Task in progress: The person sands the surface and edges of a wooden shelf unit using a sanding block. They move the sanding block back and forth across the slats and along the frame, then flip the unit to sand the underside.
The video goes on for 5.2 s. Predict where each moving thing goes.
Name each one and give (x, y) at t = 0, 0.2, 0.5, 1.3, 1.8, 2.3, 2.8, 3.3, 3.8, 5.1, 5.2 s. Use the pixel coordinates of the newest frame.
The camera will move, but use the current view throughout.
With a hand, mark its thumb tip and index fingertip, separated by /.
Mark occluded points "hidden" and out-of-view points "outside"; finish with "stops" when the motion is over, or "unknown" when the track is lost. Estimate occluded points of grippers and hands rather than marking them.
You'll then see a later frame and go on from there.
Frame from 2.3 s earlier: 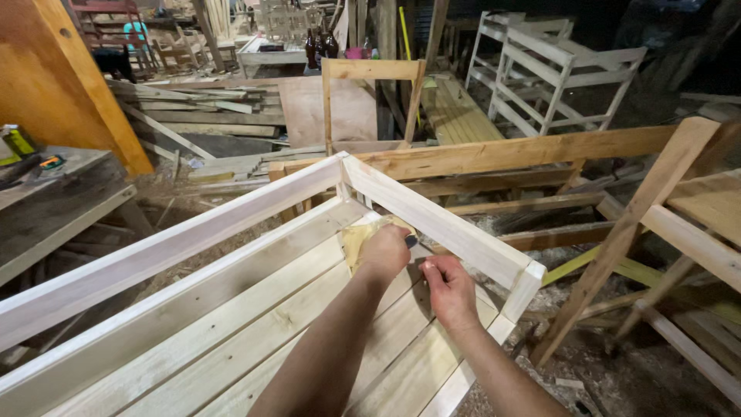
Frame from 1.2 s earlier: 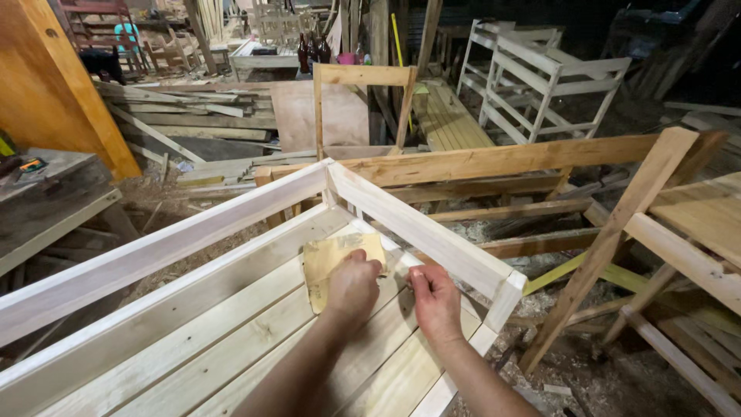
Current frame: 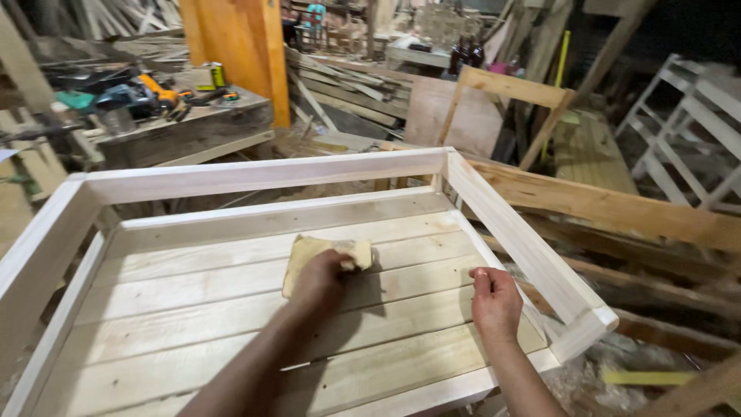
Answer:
yellow-backed folded sandpaper: (324, 259) (325, 257) (380, 261) (320, 275) (195, 294) (295, 285) (286, 286) (374, 257) (398, 258) (374, 272) (375, 274)
left hand: (352, 275)/(357, 260) (353, 272)/(353, 259) (416, 278)/(418, 266) (345, 259)/(355, 253) (232, 294)/(238, 269) (328, 307)/(328, 299) (313, 316)/(321, 300) (246, 304)/(221, 277) (244, 304)/(219, 276) (301, 308)/(276, 273) (301, 309)/(275, 273)
right hand: (480, 272)/(476, 274) (471, 268)/(471, 271) (464, 263)/(462, 266) (453, 256)/(450, 260) (454, 256)/(453, 262) (348, 313)/(323, 270) (314, 324)/(296, 286) (367, 292)/(370, 277) (397, 274)/(390, 268) (373, 301)/(355, 277) (372, 306)/(357, 282)

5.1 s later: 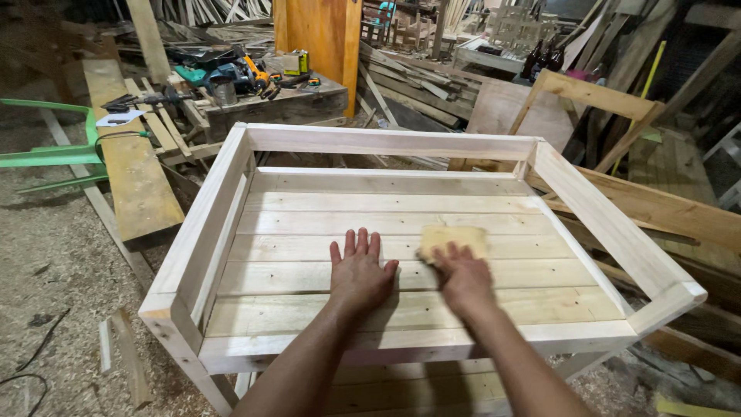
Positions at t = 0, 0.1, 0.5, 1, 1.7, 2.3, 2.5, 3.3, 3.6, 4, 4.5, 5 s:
yellow-backed folded sandpaper: (453, 244) (454, 246) (554, 260) (550, 259) (511, 247) (452, 239) (557, 252) (539, 257) (432, 239) (541, 253) (491, 220) (436, 207)
left hand: (394, 262)/(373, 232) (394, 262)/(372, 232) (393, 262)/(372, 233) (392, 262)/(373, 233) (392, 261)/(373, 232) (392, 261)/(372, 232) (392, 261)/(373, 232) (393, 263)/(374, 233) (394, 263)/(376, 233) (392, 263)/(375, 234) (398, 256)/(381, 226) (403, 244)/(385, 217)
right hand: (449, 269)/(434, 247) (448, 273)/(436, 251) (525, 276)/(526, 262) (532, 273)/(527, 259) (496, 267)/(493, 252) (439, 252)/(437, 252) (532, 260)/(528, 251) (513, 270)/(513, 248) (422, 258)/(415, 240) (510, 258)/(522, 248) (471, 223)/(471, 216) (426, 225)/(418, 211)

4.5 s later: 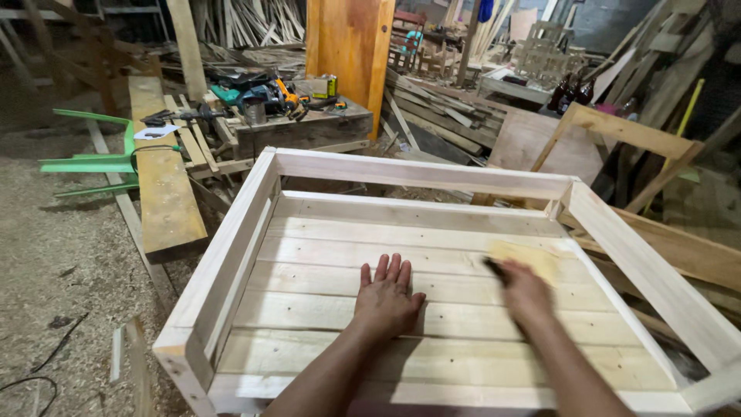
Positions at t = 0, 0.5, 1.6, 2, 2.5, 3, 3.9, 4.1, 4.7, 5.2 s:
yellow-backed folded sandpaper: (522, 262) (462, 243) (558, 239) (464, 219) (479, 214) (506, 217) (370, 213) (321, 215) (313, 205) (349, 198)
left hand: (421, 295)/(404, 261) (426, 282)/(408, 251) (425, 269)/(408, 241) (423, 268)/(406, 240) (424, 269)/(405, 240) (415, 269)/(395, 240) (334, 276)/(304, 246) (329, 277)/(300, 246) stops
right hand: (500, 264)/(499, 256) (450, 262)/(443, 246) (542, 247)/(540, 237) (458, 226)/(453, 219) (458, 221)/(457, 219) (486, 223)/(485, 213) (357, 210)/(353, 213) (306, 225)/(303, 215) (296, 216)/(294, 203) (331, 197)/(339, 201)

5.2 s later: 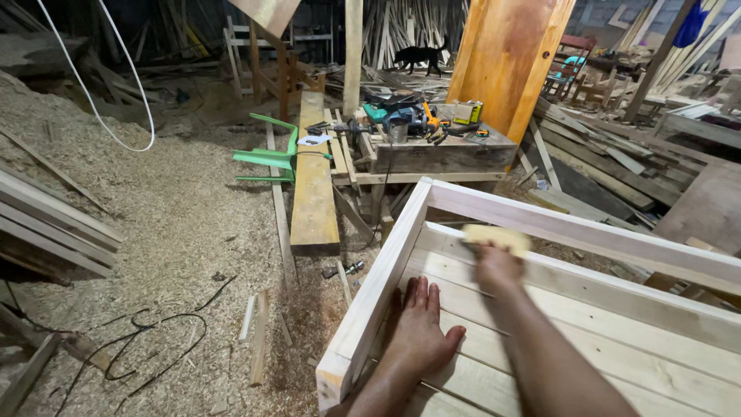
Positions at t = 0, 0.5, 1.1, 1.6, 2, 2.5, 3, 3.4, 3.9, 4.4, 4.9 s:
yellow-backed folded sandpaper: (496, 241) (551, 258) (525, 265) (466, 270) (509, 271) (505, 270) (431, 249) (518, 288) (498, 302) (509, 309) (547, 322)
left hand: (461, 329)/(428, 284) (463, 328)/(429, 282) (437, 310)/(410, 279) (437, 312)/(415, 277) (448, 318)/(431, 283) (449, 318)/(432, 284) (435, 294)/(415, 260) (439, 294)/(423, 264) (442, 306)/(432, 281) (446, 345)/(425, 306) (446, 370)/(409, 321)
right hand: (476, 236)/(482, 242) (522, 266)/(525, 257) (510, 272)/(506, 269) (463, 294)/(447, 269) (503, 293)/(491, 272) (494, 294)/(489, 269) (404, 261)/(398, 260) (505, 294)/(498, 287) (483, 324)/(477, 305) (485, 317)/(476, 306) (516, 330)/(513, 313)

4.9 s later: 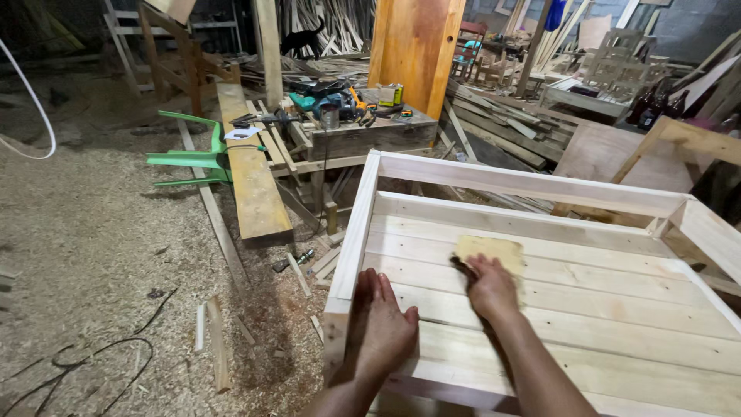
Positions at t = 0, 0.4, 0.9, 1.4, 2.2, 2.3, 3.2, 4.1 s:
yellow-backed folded sandpaper: (487, 255) (410, 245) (439, 256) (540, 279) (536, 289) (477, 285) (489, 318) (550, 335)
left hand: (416, 307)/(378, 275) (405, 309)/(388, 285) (398, 315)/(387, 290) (390, 309)/(375, 295) (393, 307)/(377, 281) (404, 315)/(386, 287) (403, 358)/(373, 322) (399, 406)/(361, 356)
right hand: (466, 266)/(461, 254) (404, 253)/(394, 251) (424, 265)/(419, 260) (516, 289)/(516, 275) (517, 303)/(509, 298) (466, 309)/(456, 301) (492, 347)/(471, 342) (529, 359)/(518, 338)

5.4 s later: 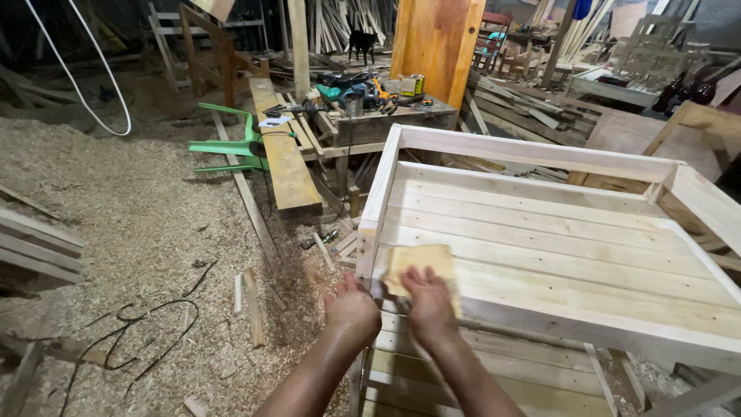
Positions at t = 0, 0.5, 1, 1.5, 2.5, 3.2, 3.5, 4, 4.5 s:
yellow-backed folded sandpaper: (419, 269) (389, 251) (380, 246) (377, 236) (372, 247) (373, 239) (340, 221) (358, 218) (358, 215)
left hand: (363, 310)/(354, 285) (342, 315)/(335, 298) (309, 310)/(309, 298) (310, 320)/(314, 311) (332, 324)/(342, 302) (329, 322)/(339, 314) (334, 322)/(339, 322) (335, 318)/(344, 309) (340, 317)/(348, 305)
right hand: (414, 296)/(405, 270) (374, 259)/(360, 271) (355, 250)/(369, 245) (349, 249)/(352, 249) (353, 257)/(358, 255) (357, 250)/(360, 252) (322, 240)/(344, 228) (352, 232)/(359, 241) (357, 240)/(359, 235)

